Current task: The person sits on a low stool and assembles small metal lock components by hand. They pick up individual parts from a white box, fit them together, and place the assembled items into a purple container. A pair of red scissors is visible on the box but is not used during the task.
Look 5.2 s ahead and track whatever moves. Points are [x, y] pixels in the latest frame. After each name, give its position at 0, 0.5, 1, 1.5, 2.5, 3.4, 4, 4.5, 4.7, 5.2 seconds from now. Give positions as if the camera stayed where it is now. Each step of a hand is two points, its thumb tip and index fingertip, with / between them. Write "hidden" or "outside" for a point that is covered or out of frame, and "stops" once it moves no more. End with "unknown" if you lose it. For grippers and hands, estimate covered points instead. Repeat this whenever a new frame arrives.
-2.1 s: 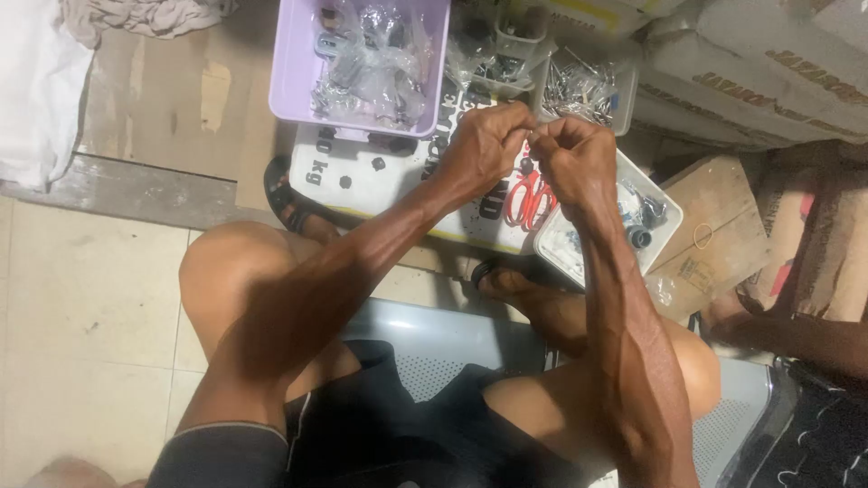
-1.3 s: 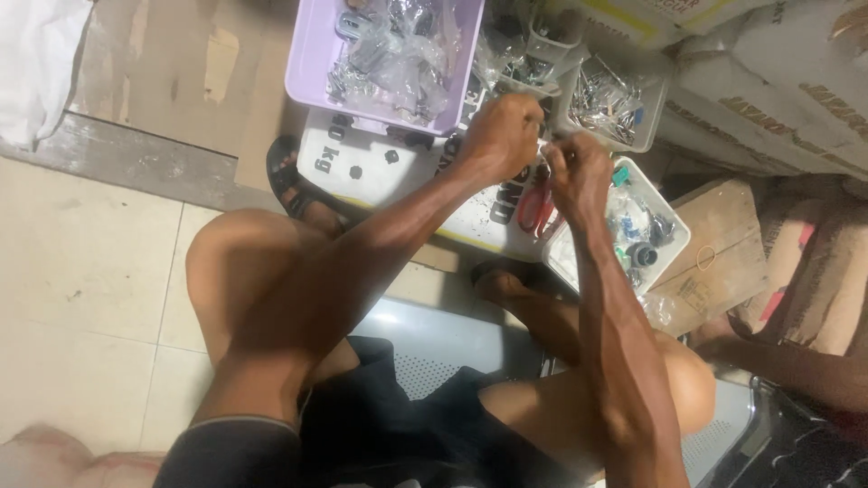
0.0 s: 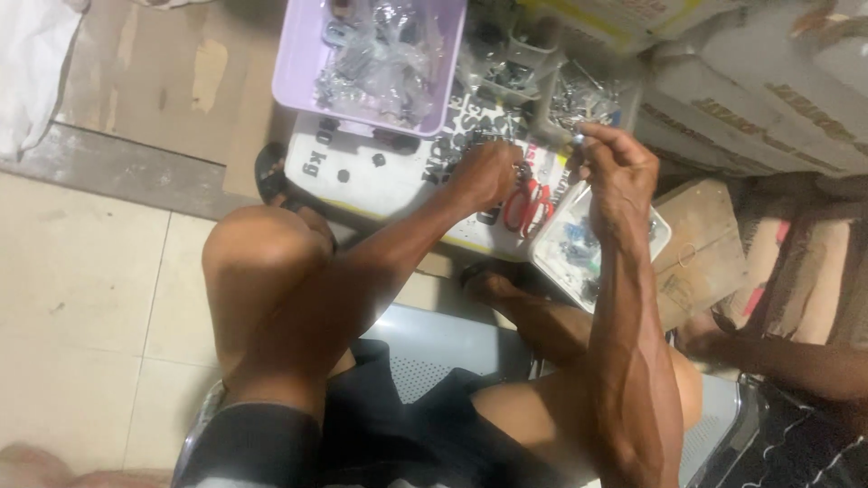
small metal screw: [578, 140] [626, 154] [602, 150] [535, 138] [539, 130] hidden hidden hidden hidden hidden
small metal screw: hidden hidden hidden hidden hidden hidden hidden [644, 142] [687, 169] [649, 160]
left hand: [508, 170]/[514, 173] [533, 194]/[534, 186] [542, 154]/[529, 162] [511, 121]/[507, 111] [534, 132]/[541, 129] [499, 65]/[507, 60] [509, 102]/[509, 112] [531, 165]/[529, 175] [536, 167]/[536, 164] [527, 174]/[543, 162]
right hand: [595, 142]/[587, 130] [643, 149]/[632, 140] [612, 145]/[609, 139] [550, 145]/[549, 136] [539, 128]/[538, 133] [491, 129]/[506, 135] [510, 122]/[504, 136] [640, 139]/[667, 155] [668, 171]/[728, 136] [651, 160]/[662, 157]

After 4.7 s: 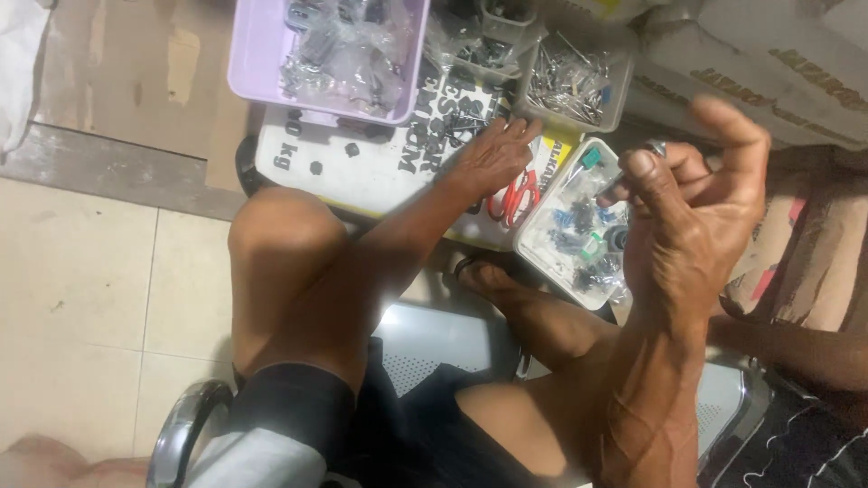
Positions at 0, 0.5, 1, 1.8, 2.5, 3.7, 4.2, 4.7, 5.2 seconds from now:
small metal screw: [654, 149] [618, 140] [527, 120] [499, 119] [504, 130] hidden hidden hidden hidden
small metal screw: hidden hidden hidden hidden hidden [505, 136] [521, 118] [497, 133] [495, 138]
left hand: [517, 150]/[519, 147] [510, 157]/[528, 143] [502, 116]/[503, 103] [494, 120]/[498, 115] [503, 128]/[506, 133] [479, 91]/[485, 92] [490, 145]/[500, 160] [483, 123]/[488, 99] [483, 132]/[487, 141]
right hand: [630, 152]/[700, 110] [620, 140]/[634, 136] [545, 120]/[542, 113] [502, 128]/[497, 122] [492, 132]/[507, 129] [510, 142]/[507, 133] [510, 124]/[513, 120] [509, 135]/[509, 135] [503, 146]/[496, 150]

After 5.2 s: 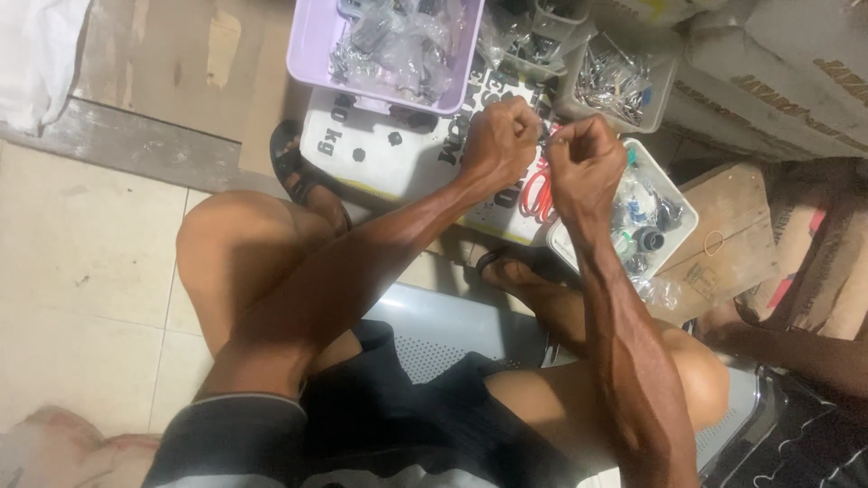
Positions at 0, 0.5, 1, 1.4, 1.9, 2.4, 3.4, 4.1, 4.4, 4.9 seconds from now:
small metal screw: hidden hidden hidden hidden hidden hidden hidden [527, 134] [583, 116] [540, 135]
left hand: [532, 126]/[536, 134] [483, 145]/[487, 143] [499, 202]/[506, 202] [540, 147]/[554, 123] [538, 131]/[544, 143] [548, 115]/[540, 105] [470, 148]/[476, 145] [507, 137]/[506, 131] [563, 134]/[563, 144] [527, 144]/[531, 155]
right hand: [558, 139]/[552, 143] [531, 171]/[530, 164] [520, 145]/[520, 142] [575, 133]/[572, 123] [567, 132]/[570, 124] [572, 127]/[573, 115] [530, 159]/[528, 157] [543, 129]/[539, 123] [604, 125]/[597, 104] [541, 146]/[540, 129]

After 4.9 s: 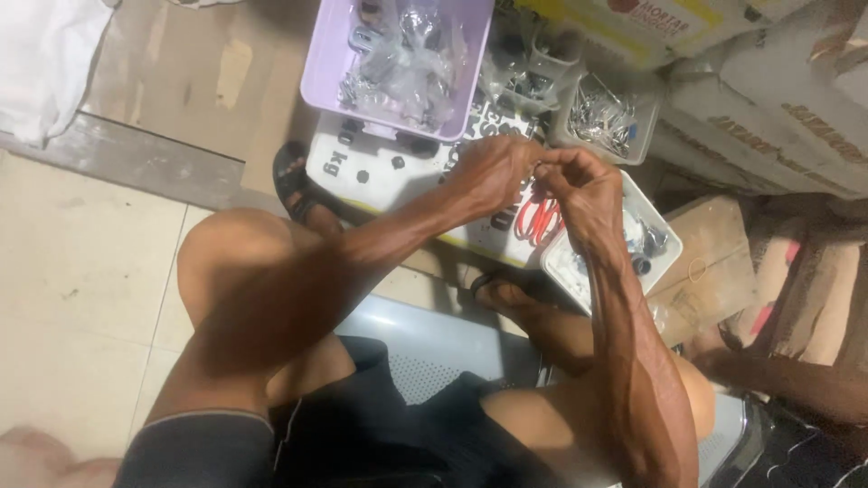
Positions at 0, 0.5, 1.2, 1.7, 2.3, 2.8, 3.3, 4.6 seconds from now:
small metal screw: hidden hidden hidden hidden hidden [528, 180] hidden [552, 158]
left hand: [525, 171]/[528, 181] [542, 149]/[538, 160] [512, 133]/[505, 140] [514, 165]/[507, 172] [511, 168]/[514, 172] [494, 160]/[500, 147] [498, 152]/[502, 154] [547, 153]/[547, 158]
right hand: [538, 172]/[537, 157] [539, 157]/[550, 149] [517, 186]/[514, 185] [549, 177]/[549, 169] [541, 175]/[544, 175] [529, 188]/[529, 176] [484, 204]/[491, 198] [545, 162]/[561, 151]

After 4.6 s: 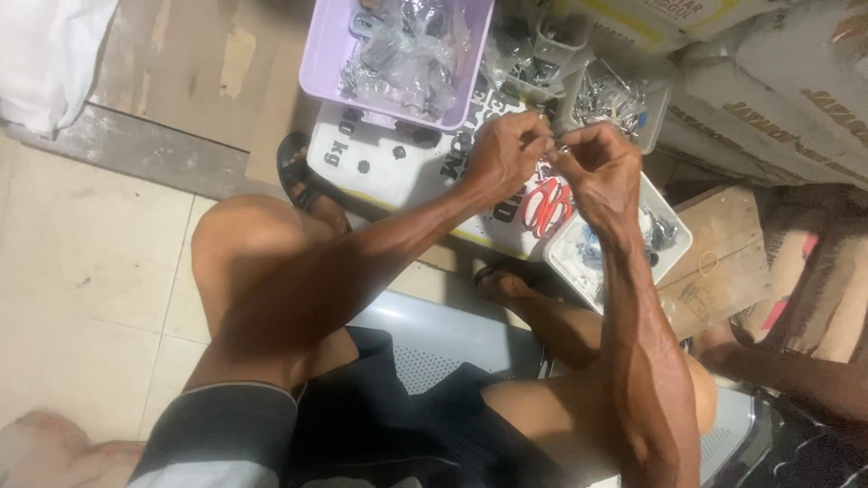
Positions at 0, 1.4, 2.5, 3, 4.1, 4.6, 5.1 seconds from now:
small metal screw: hidden hidden [537, 143] [553, 139] [537, 177] hidden hidden
small metal screw: hidden hidden hidden hidden hidden [553, 170] [570, 167]
left hand: [549, 141]/[549, 146] [510, 189]/[502, 197] [525, 155]/[526, 160] [534, 145]/[539, 149] [526, 175]/[522, 175] [493, 172]/[490, 174] [496, 166]/[501, 176]
right hand: [547, 150]/[563, 138] [547, 190]/[547, 172] [547, 154]/[544, 138] [556, 148]/[557, 138] [537, 192]/[544, 181] [547, 177]/[551, 170] [558, 161]/[558, 158]

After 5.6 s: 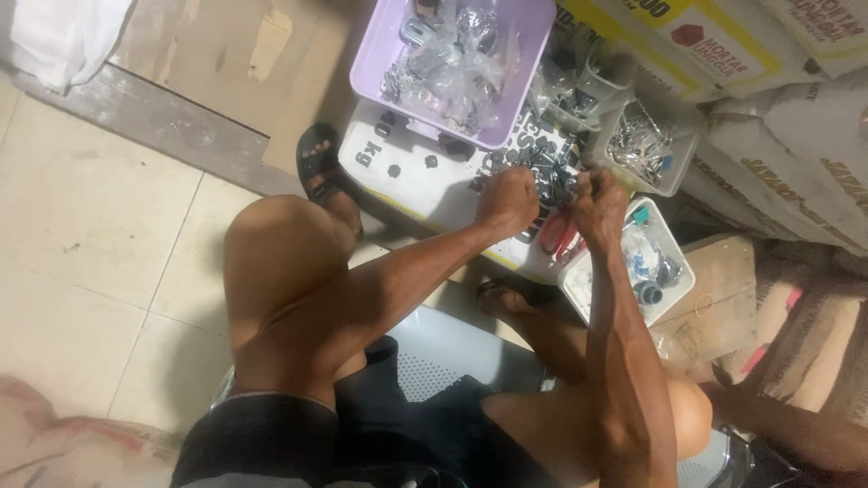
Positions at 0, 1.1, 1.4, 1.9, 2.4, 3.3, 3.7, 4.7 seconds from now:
small metal screw: hidden [576, 185] [574, 174] [555, 210] hidden hidden hidden hidden
small metal screw: hidden hidden hidden hidden hidden [577, 173] [616, 177] [565, 188]
left hand: [530, 190]/[531, 198] [555, 200]/[559, 204] [570, 180]/[563, 168] [540, 203]/[535, 202] [520, 183]/[517, 186] [554, 178]/[554, 160] [586, 166]/[581, 180] [558, 180]/[550, 188]
right hand: [582, 177]/[579, 180] [577, 212]/[576, 197] [577, 184]/[580, 172] [549, 218]/[553, 212] [566, 199]/[562, 193] [589, 173]/[590, 178] [634, 176]/[637, 179] [566, 201]/[565, 201]

